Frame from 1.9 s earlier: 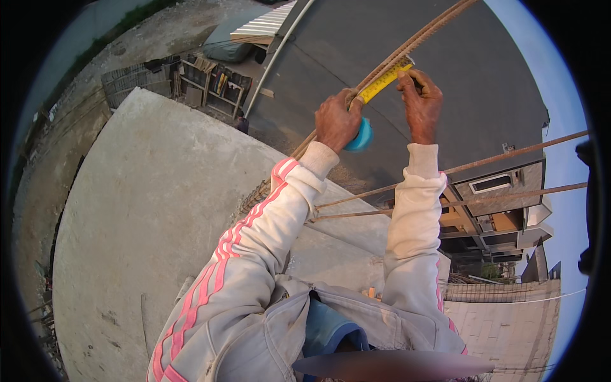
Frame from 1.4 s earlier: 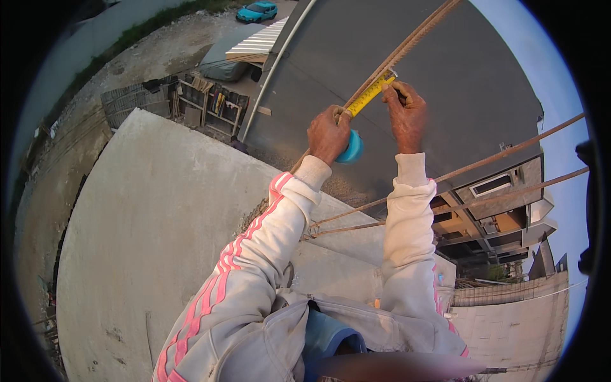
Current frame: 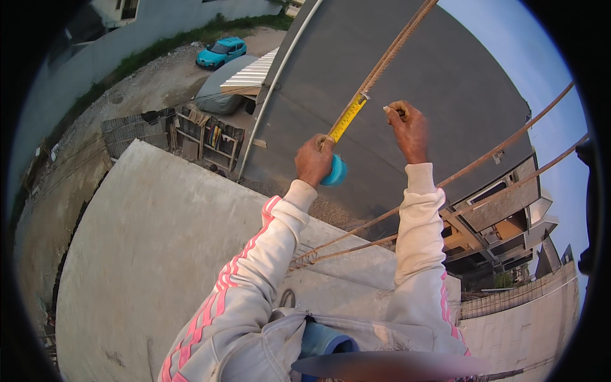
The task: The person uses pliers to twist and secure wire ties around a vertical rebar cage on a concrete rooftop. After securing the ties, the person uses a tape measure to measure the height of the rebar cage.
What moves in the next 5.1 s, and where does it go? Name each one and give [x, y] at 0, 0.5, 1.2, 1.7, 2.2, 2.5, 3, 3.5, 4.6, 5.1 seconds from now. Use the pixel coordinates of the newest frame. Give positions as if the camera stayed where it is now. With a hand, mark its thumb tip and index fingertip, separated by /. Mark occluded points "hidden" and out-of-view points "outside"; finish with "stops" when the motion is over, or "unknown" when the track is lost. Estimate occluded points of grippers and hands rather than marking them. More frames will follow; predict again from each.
blue tape measure with yellow blade: [334, 170] [334, 179] [363, 150] [360, 152] [358, 156] [357, 157] [363, 154] [395, 126] [397, 115] [391, 113]
small white chalk piece: [387, 109] [391, 101] [396, 73] [404, 74] [397, 73] [414, 106] [426, 104] [423, 62] [418, 53] [428, 35]
left hand: [331, 140]/[327, 141] [337, 146]/[331, 146] [358, 116]/[349, 110] [357, 120]/[353, 122] [357, 122]/[350, 123] [357, 125]/[351, 128] [366, 119]/[359, 119] [397, 89]/[387, 88] [392, 81]/[386, 82] [388, 81]/[385, 86]
right hand: [388, 108]/[391, 110] [392, 102]/[391, 103] [397, 75]/[395, 75] [405, 78]/[407, 77] [400, 72]/[400, 71] [413, 101]/[416, 105] [428, 104]/[425, 105] [423, 62]/[421, 61] [419, 54]/[419, 56] [431, 34]/[433, 36]

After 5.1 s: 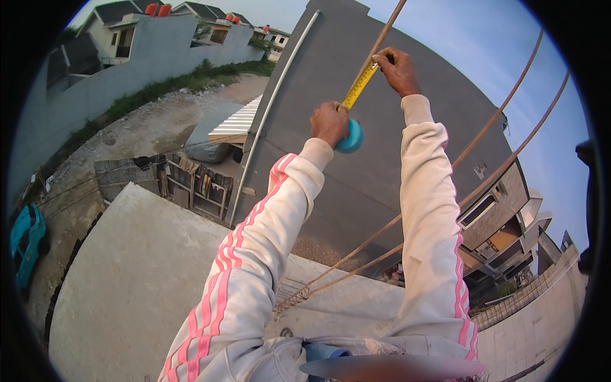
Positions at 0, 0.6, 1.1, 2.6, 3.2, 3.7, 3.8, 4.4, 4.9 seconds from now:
blue tape measure with yellow blade: [350, 136] [350, 136] [345, 137] [221, 336] [209, 294] [260, 233] [270, 229] [282, 230] [282, 229]
small white chalk piece: [374, 57] [377, 60] [376, 55] [323, 272] [363, 103] [360, 99] [360, 97] [376, 141] [339, 137]
left hand: [343, 107]/[343, 113] [343, 107]/[341, 111] [342, 108]/[341, 114] [215, 320]/[219, 322] [209, 275]/[213, 283] [264, 208]/[271, 218] [277, 205]/[282, 215] [287, 203]/[294, 213] [288, 202]/[291, 215]
right hand: [376, 56]/[379, 57] [382, 62]/[386, 64] [377, 57]/[379, 58] [324, 273]/[321, 272] [364, 106]/[364, 103] [362, 101]/[366, 101] [362, 100]/[365, 100] [376, 143]/[378, 143] [341, 141]/[344, 139]

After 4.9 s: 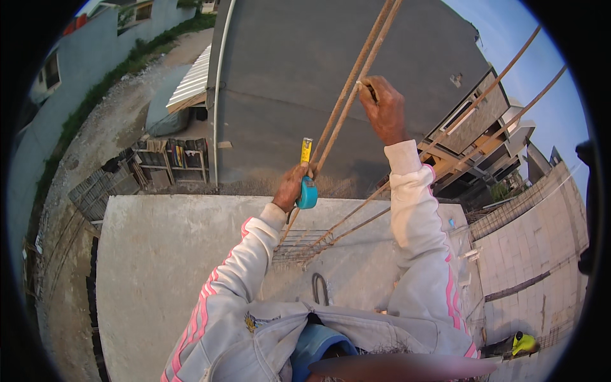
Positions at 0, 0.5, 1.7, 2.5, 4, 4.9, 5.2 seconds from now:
blue tape measure with yellow blade: [306, 193] [307, 192] [302, 189] [305, 175] [304, 170] [301, 169] [299, 168]
small white chalk piece: [359, 83] [344, 129] [350, 167] hidden hidden [284, 234] [281, 234]
left hand: [304, 162]/[311, 175] [304, 162]/[310, 174] [303, 161]/[306, 172] [320, 150]/[318, 160] [322, 149]/[319, 158] [318, 143]/[313, 153] [315, 141]/[310, 152]
right hand: [363, 89]/[366, 85] [347, 133]/[350, 128] [346, 167]/[349, 166] [307, 185]/[306, 187] [293, 231]/[290, 232] [285, 234]/[283, 235] [281, 233]/[279, 234]

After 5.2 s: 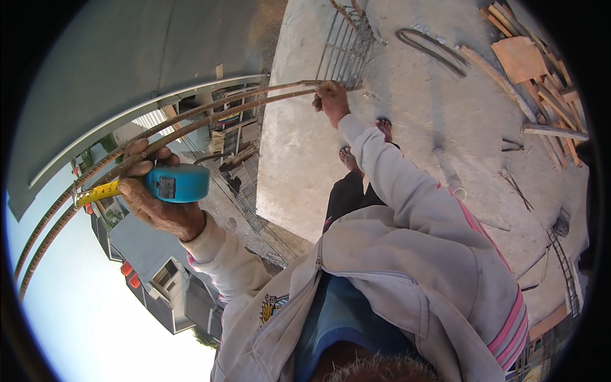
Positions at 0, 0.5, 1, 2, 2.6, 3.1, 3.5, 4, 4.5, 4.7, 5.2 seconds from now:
blue tape measure with yellow blade: [178, 182] [180, 182] [176, 183] [284, 195] [294, 217] [297, 214] [298, 213] [305, 215] [308, 207] [308, 200] [308, 192]
small white chalk piece: [318, 89] [333, 94] [322, 92] [353, 105] hidden hidden hidden hidden hidden [199, 171] [124, 196]
left hand: [123, 193]/[147, 162] [127, 194]/[148, 165] [129, 185]/[148, 171] [259, 169]/[274, 173] [278, 198]/[291, 203] [278, 197]/[293, 199] [277, 194]/[292, 197] [283, 199]/[298, 200] [286, 195]/[300, 193] [286, 189]/[300, 187] [287, 185]/[299, 182]
right hand: [317, 89]/[317, 93] [332, 95]/[332, 98] [324, 94]/[325, 97] [357, 108]/[353, 104] [324, 104]/[326, 83] [314, 109]/[309, 84] [307, 121]/[295, 89] [282, 128]/[261, 92] [220, 153]/[189, 108] [190, 170]/[154, 122] [112, 202]/[69, 156]

